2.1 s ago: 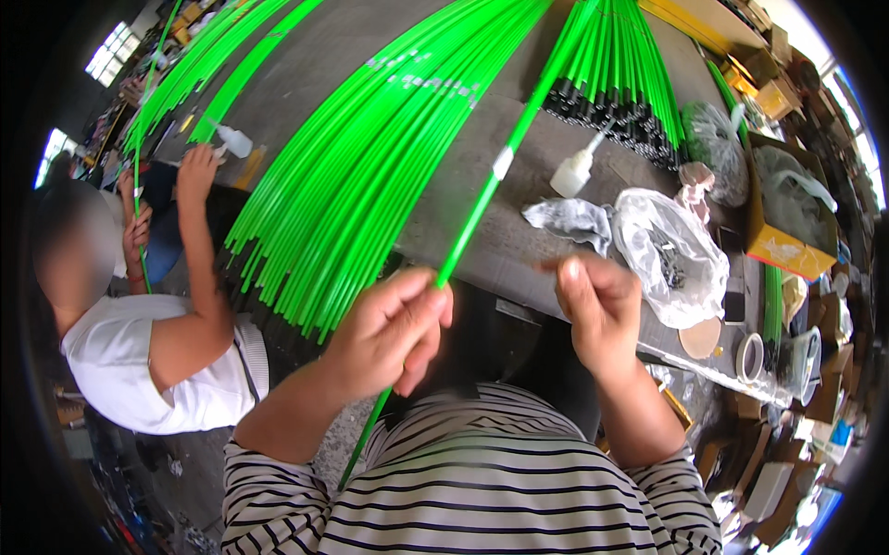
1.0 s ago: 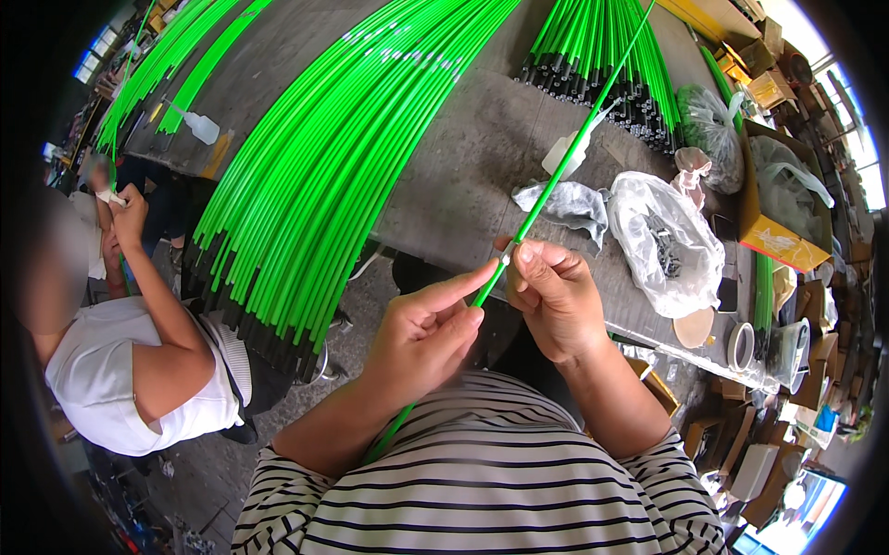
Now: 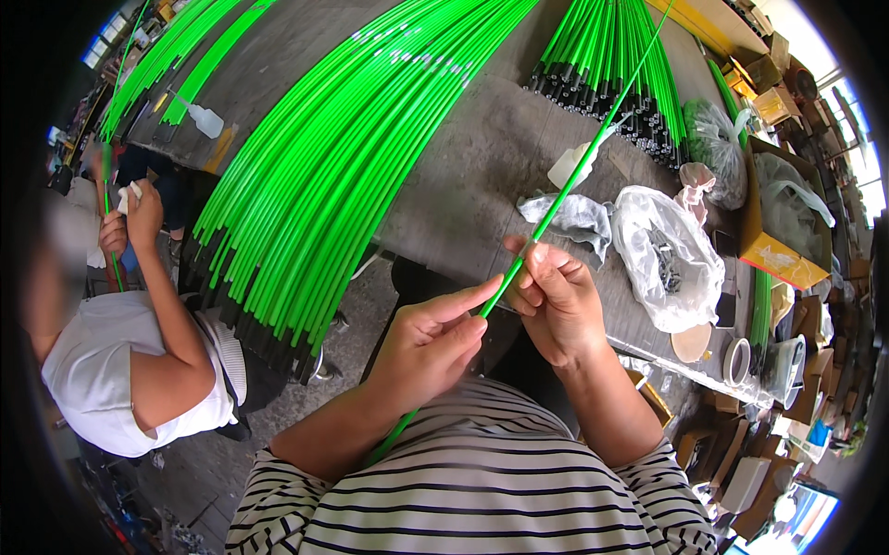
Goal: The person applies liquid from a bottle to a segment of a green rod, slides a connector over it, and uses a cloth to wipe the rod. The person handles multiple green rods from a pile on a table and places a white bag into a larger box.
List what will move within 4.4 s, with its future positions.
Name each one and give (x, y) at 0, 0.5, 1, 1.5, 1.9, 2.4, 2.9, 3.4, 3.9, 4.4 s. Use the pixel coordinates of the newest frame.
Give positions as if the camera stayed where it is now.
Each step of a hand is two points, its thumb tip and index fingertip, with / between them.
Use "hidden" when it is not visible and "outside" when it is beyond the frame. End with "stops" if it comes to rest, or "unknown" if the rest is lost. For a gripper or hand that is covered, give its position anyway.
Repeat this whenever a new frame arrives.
green rod with white band: (522, 258) (492, 216) (490, 214) (509, 218) (511, 221) (512, 219) (510, 218) (512, 213) stops
white squeeze bottle with nozzle: (572, 165) (580, 167) (644, 254) (628, 315) stops
left hand: (486, 323)/(500, 278) (464, 289)/(472, 243) (476, 296)/(470, 245) (481, 298)/(484, 250) (485, 302)/(486, 252) (484, 305)/(487, 251) (484, 304)/(486, 251) (488, 301)/(489, 246) (483, 296)/(489, 247) (470, 279)/(489, 255)
right hand: (541, 249)/(523, 259) (572, 179)/(581, 169) (661, 265)/(652, 239) (606, 338)/(643, 299) (595, 334)/(629, 300) stops

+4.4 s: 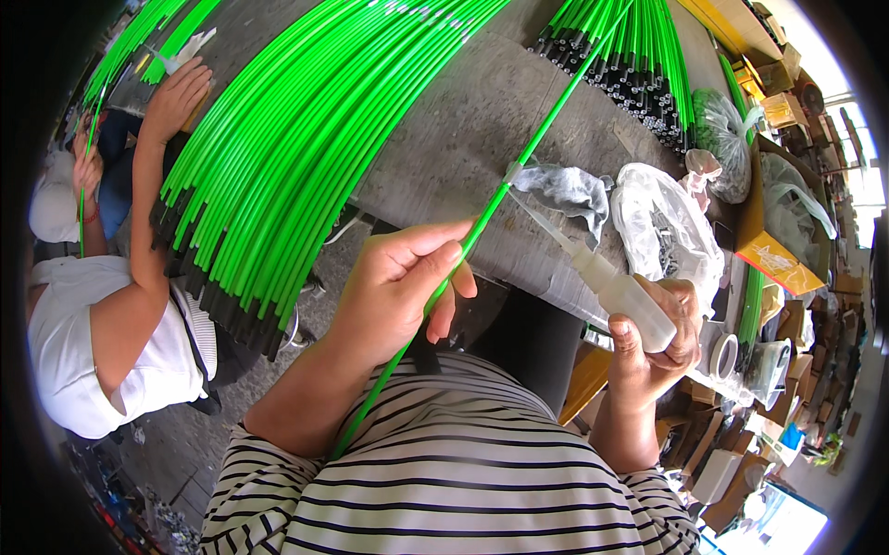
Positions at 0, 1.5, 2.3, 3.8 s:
green rod with white band: (511, 173) (473, 148) (575, 257) (553, 258)
white squeeze bottle with nozzle: (631, 305) (600, 143) stops
small flat metal blade: hidden hidden (583, 232) (548, 251)
left hand: (457, 248)/(481, 222) (420, 234)/(434, 250) (496, 314)/(517, 340) (503, 306)/(508, 294)
right hand: (596, 318)/(636, 282) (589, 148)/(631, 128) (600, 260)/(597, 234) (551, 267)/(554, 263)

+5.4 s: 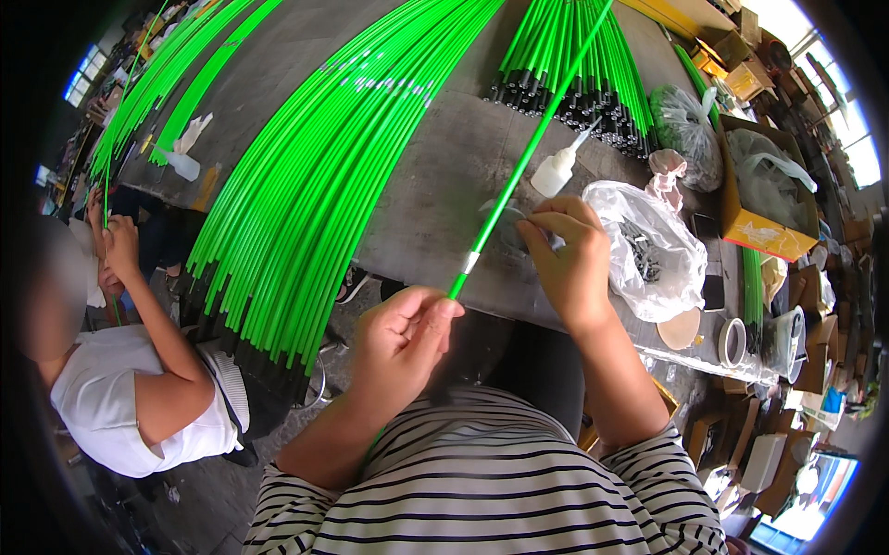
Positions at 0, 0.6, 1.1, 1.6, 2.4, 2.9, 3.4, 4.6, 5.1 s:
green rod with white band: (471, 262) (504, 264) (483, 253) (732, 245) (555, 22) (542, 24) hidden hidden hidden
green rod with white band: hidden hidden hidden hidden hidden (439, 81) (395, 153) (462, 281) (470, 291)
grey cloth: (521, 228) (477, 285) (523, 218) stops
small flat metal blade: hidden hidden hidden hidden (547, 282) (544, 282) (550, 269) (469, 261) (470, 283)
left hand: (450, 302)/(457, 311) (480, 318)/(466, 314) (439, 291)/(467, 310) (461, 379)/(448, 391) (551, 54)/(535, 56) (428, 113)/(415, 100) (371, 202)/(355, 201) (445, 333)/(450, 293) (454, 332)/(462, 292)
right hand: (531, 225)/(537, 219) (498, 289)/(508, 280) (521, 247)/(524, 232) (705, 256)/(683, 256) (558, 295)/(566, 287) (558, 295)/(565, 293) (568, 280)/(570, 280) (481, 262)/(468, 278) (476, 277)/(470, 295)

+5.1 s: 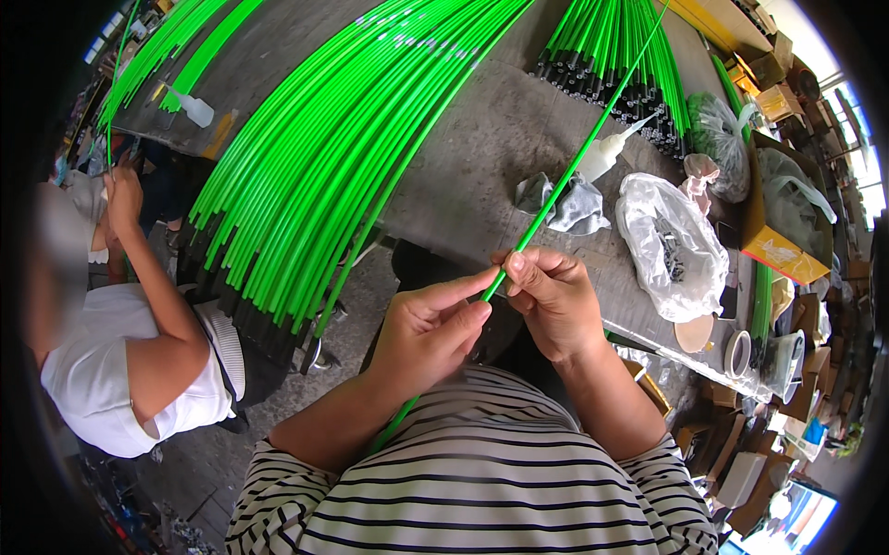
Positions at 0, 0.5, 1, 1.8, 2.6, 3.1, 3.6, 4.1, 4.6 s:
green rod with white band: (508, 266) (518, 207) (502, 184) (517, 181) (516, 180) (508, 172) (491, 169) (530, 179) (571, 229)
white squeeze bottle with nozzle: (600, 157) (600, 157) (632, 235) (624, 293) (625, 297) (644, 283) (613, 154) (605, 155) (605, 155)
small flat metal blade: (503, 258) (590, 259) (590, 259) (590, 259) (590, 259) (590, 259) (590, 259) (609, 212) (565, 217)
left hand: (485, 309)/(497, 266) (476, 291)/(486, 250) (476, 278)/(474, 231) (487, 279)/(484, 227) (473, 262)/(485, 236) (460, 244)/(482, 231) (450, 250)/(455, 251) (479, 263)/(477, 284) (504, 291)/(523, 327)
right hand: (517, 252)/(506, 271) (618, 159)/(646, 152) (621, 244)/(637, 215) (594, 312)/(631, 275) (592, 318)/(629, 280) (626, 293)/(644, 267) (598, 161)/(611, 153) (615, 211)/(622, 210) (595, 220)/(568, 218)

